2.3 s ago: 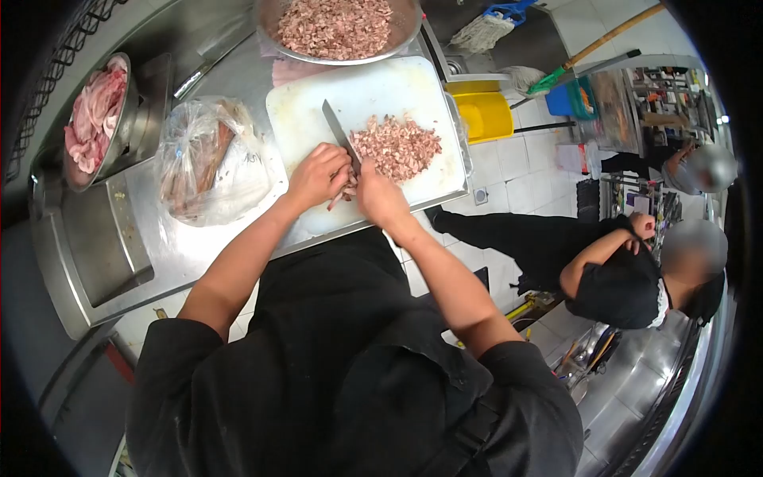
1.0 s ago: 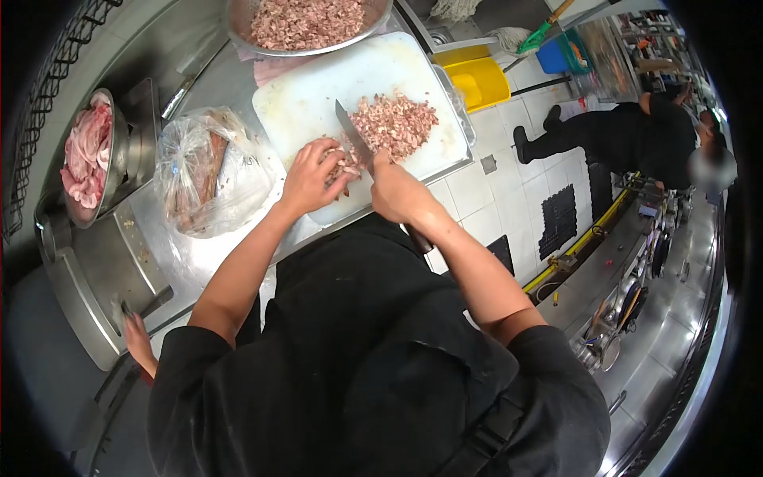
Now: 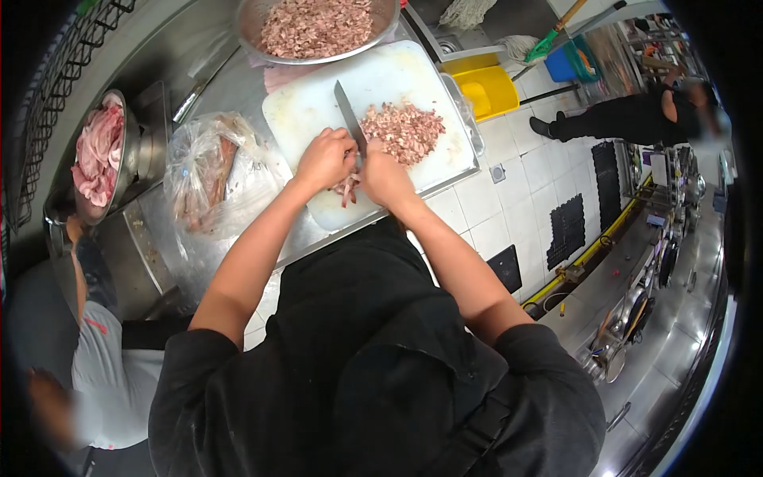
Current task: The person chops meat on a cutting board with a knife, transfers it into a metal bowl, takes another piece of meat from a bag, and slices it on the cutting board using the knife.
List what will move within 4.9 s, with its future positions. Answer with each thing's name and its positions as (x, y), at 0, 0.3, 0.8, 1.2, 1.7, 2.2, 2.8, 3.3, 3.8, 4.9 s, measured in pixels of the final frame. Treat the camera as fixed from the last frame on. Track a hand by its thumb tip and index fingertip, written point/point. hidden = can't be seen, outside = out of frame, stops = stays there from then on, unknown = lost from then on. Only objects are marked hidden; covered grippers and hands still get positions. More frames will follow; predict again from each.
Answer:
large kitchen knife: (354, 123) (354, 117) (359, 149) (359, 156) (350, 143) (356, 137) (339, 137) (348, 144) (332, 139) (350, 143)
left hand: (348, 153)/(349, 151) (348, 153)/(350, 150) (365, 194)/(342, 144) (355, 182)/(353, 160) (345, 177)/(351, 165) (344, 172)/(347, 161) (339, 164)/(340, 157) (336, 164)/(338, 156) (333, 166)/(333, 158) (337, 174)/(335, 166)
right hand: (365, 165)/(373, 151) (363, 153)/(370, 141) (382, 183)/(388, 173) (386, 200)/(385, 184) (368, 189)/(374, 180) (373, 170)/(380, 160) (370, 165)/(370, 155) (376, 172)/(377, 161) (365, 173)/(363, 163) (378, 178)/(378, 165)

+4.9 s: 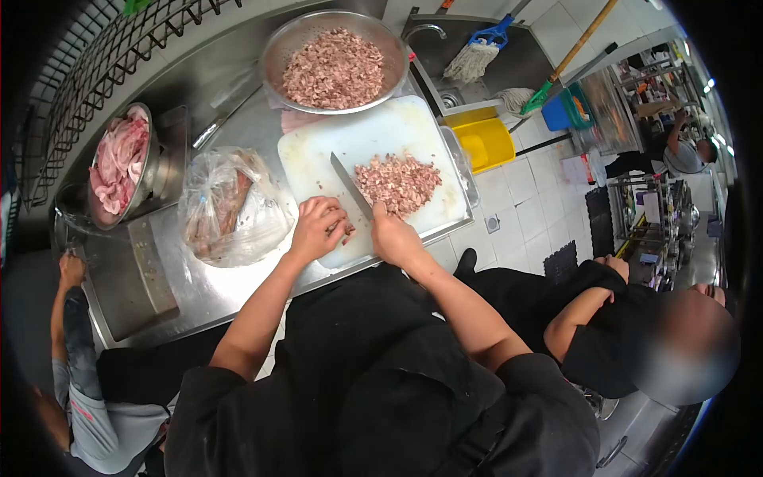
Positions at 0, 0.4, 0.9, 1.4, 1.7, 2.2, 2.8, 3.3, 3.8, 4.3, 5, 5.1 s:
large kitchen knife: (355, 191) (342, 208) (341, 210) (352, 180) (347, 186) (352, 197) (348, 190) (347, 187) (337, 185) (342, 193) (357, 187) (355, 189)
left hand: (342, 218)/(341, 211) (337, 221)/(339, 215) (336, 221)/(337, 215) (349, 241)/(337, 205) (347, 238)/(339, 211) (357, 231)/(351, 216) (351, 223)/(351, 215) (347, 224)/(347, 213) (344, 221)/(345, 214) (352, 232)/(351, 220) (357, 226)/(361, 209) (354, 223)/(357, 209)
right hand: (378, 224)/(379, 213) (376, 248)/(374, 231) (362, 244)/(366, 231) (369, 213)/(377, 206) (366, 220)/(373, 213) (374, 225)/(381, 214) (370, 225)/(372, 210) (368, 216)/(372, 205) (359, 220)/(363, 211) (359, 222)/(366, 212) (378, 219)/(375, 204) (379, 222)/(377, 213)

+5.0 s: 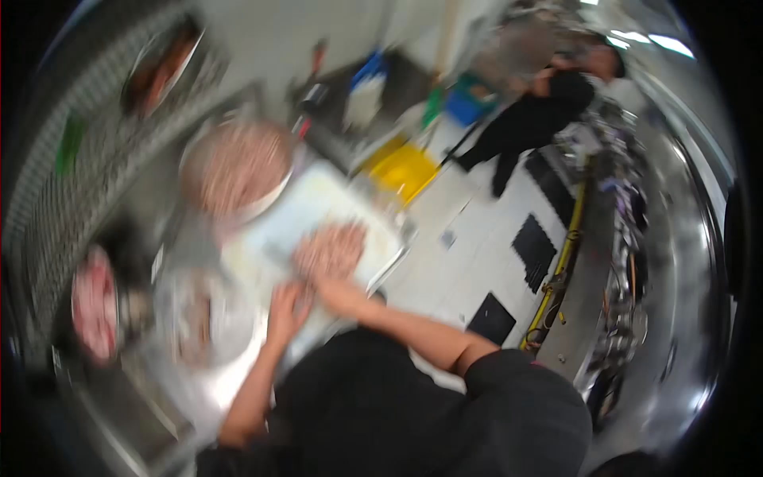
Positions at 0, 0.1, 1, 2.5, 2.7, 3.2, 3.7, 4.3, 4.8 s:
large kitchen knife: (293, 266) (292, 269) (297, 274) (288, 274) (281, 266) (280, 279) (272, 269) (273, 283) (265, 271)
bunch of meat strips: (303, 297) (304, 296) (303, 293) (297, 294) (295, 291) (292, 296) (290, 297) (287, 301) (284, 297)
left hand: (308, 299)/(305, 283) (304, 297)/(301, 285) (299, 297)/(297, 287) (292, 302)/(291, 296) (291, 303)/(291, 298) (289, 300)/(290, 295) (288, 301)/(288, 298) (282, 305)/(284, 300) (276, 307)/(280, 301)
right hand: (322, 286)/(315, 274) (322, 289)/(319, 281) (317, 297)/(321, 286) (322, 294)/(320, 286) (314, 284)/(311, 276) (310, 299)/(307, 290) (296, 293)/(300, 283) (301, 302)/(301, 293) (288, 302)/(292, 285)

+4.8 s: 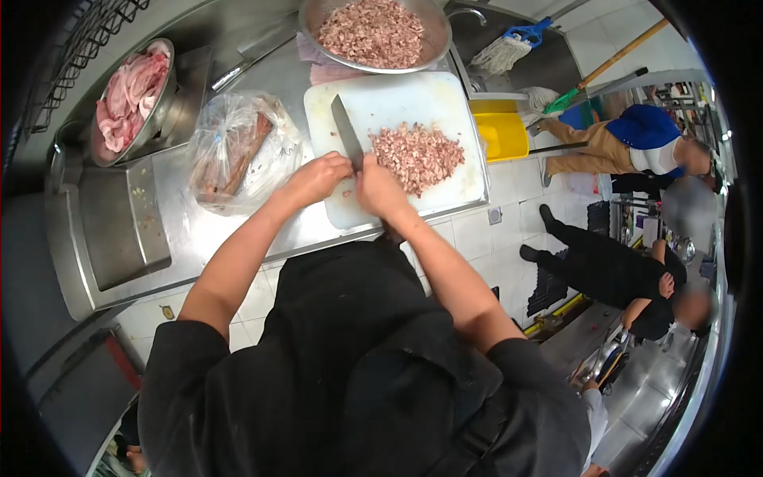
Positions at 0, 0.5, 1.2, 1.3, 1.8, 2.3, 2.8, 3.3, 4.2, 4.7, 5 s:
large kitchen knife: (349, 137) (347, 138) (352, 157) (351, 169) (348, 170) (346, 170) (441, 145) (457, 155) (438, 77) (457, 119) (431, 101)
pile of diced meat: (416, 157) (416, 157) (416, 157) (416, 157) (416, 157) (416, 157) (418, 159) (419, 166) (396, 160) stops
left hand: (339, 178)/(346, 175) (341, 177)/(346, 173) (343, 196)/(347, 190) (344, 185)/(346, 181) (345, 184)/(341, 180) (338, 182)/(341, 179) (375, 165)/(380, 161) (433, 129)/(424, 109) (440, 29)/(435, 18) (393, 13)/(389, 12) (403, 23)/(411, 17)
right hand: (355, 180)/(368, 166) (353, 181)/(366, 165) (380, 198)/(380, 188) (379, 202)/(378, 187) (376, 206)/(375, 179) (371, 208)/(372, 194) (450, 181)/(451, 172) (463, 184)/(463, 183) (446, 81)/(439, 87) (478, 150)/(481, 146) (458, 125)/(457, 116)

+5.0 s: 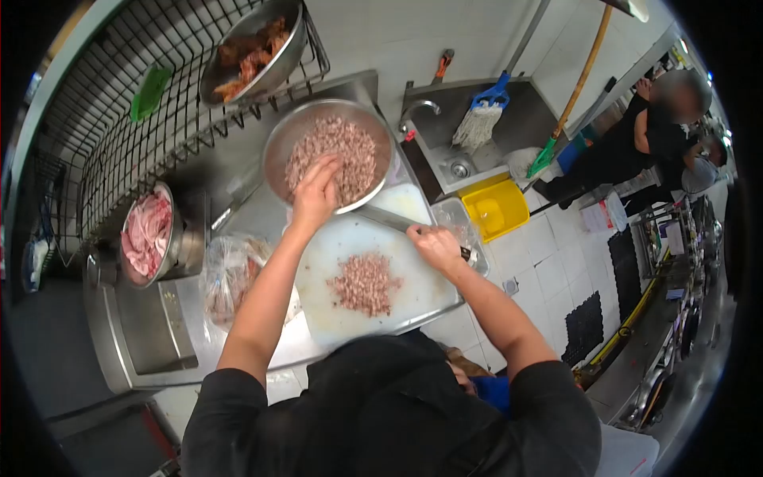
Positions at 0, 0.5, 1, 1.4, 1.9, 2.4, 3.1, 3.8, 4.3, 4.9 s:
large kitchen knife: (391, 219) (409, 258) (402, 284) (404, 282) (407, 246) (362, 256) (417, 267) (382, 291) (359, 271) (352, 287)
pile of diced meat: (365, 284) (371, 286) (362, 277) (361, 267) (354, 286) (354, 286) (365, 287) (361, 273) (325, 161) (329, 161)
left hand: (331, 167)/(337, 157) (370, 292)/(351, 257) (406, 275)/(387, 252) (390, 248)/(382, 236) (355, 141)/(339, 130) (328, 169)/(323, 167) (387, 303)/(348, 268) (357, 258)/(348, 247) (338, 155)/(335, 149) (299, 201)/(300, 194)
right hand: (421, 236)/(418, 227) (434, 278)/(439, 275) (413, 299)/(416, 302) (406, 293)/(409, 292) (441, 269)/(438, 262) (405, 264)/(387, 254) (441, 279)/(446, 280) (389, 303)/(394, 301) (387, 285)/(397, 282) (264, 81)/(273, 68)

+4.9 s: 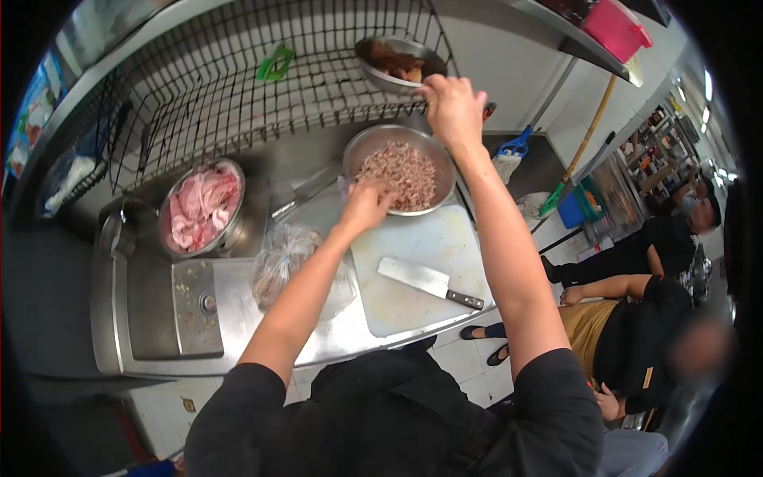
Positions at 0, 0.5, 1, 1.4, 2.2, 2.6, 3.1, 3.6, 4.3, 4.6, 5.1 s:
large kitchen knife: (421, 278) (421, 278) (419, 277) (440, 273) (447, 272) (441, 277) (440, 277) (439, 276) (476, 269) (483, 266) (478, 273)
long slab of brown meat: (284, 274) (284, 274) (298, 271) (293, 272) (288, 270) (272, 260) (259, 245) (219, 218) (414, 282) (406, 285) (390, 285)
left hand: (395, 194)/(392, 191) (300, 252)/(297, 249) (310, 270)/(299, 250) (307, 275)/(293, 257) (309, 265)/(297, 251) (287, 256)/(264, 247) (264, 248)/(249, 238) (238, 218)/(202, 208) (428, 291)/(438, 269) (412, 290)/(415, 273) (417, 285)/(399, 287)
right hand: (420, 91)/(425, 85) (421, 176)/(429, 150) (456, 304)/(454, 291) (453, 297)/(463, 299) (469, 293)/(477, 285) (472, 302)/(466, 288) (469, 305)/(463, 288) (463, 300)/(466, 284) (495, 289)/(497, 294) (499, 292)/(501, 289) (495, 294)/(493, 288)

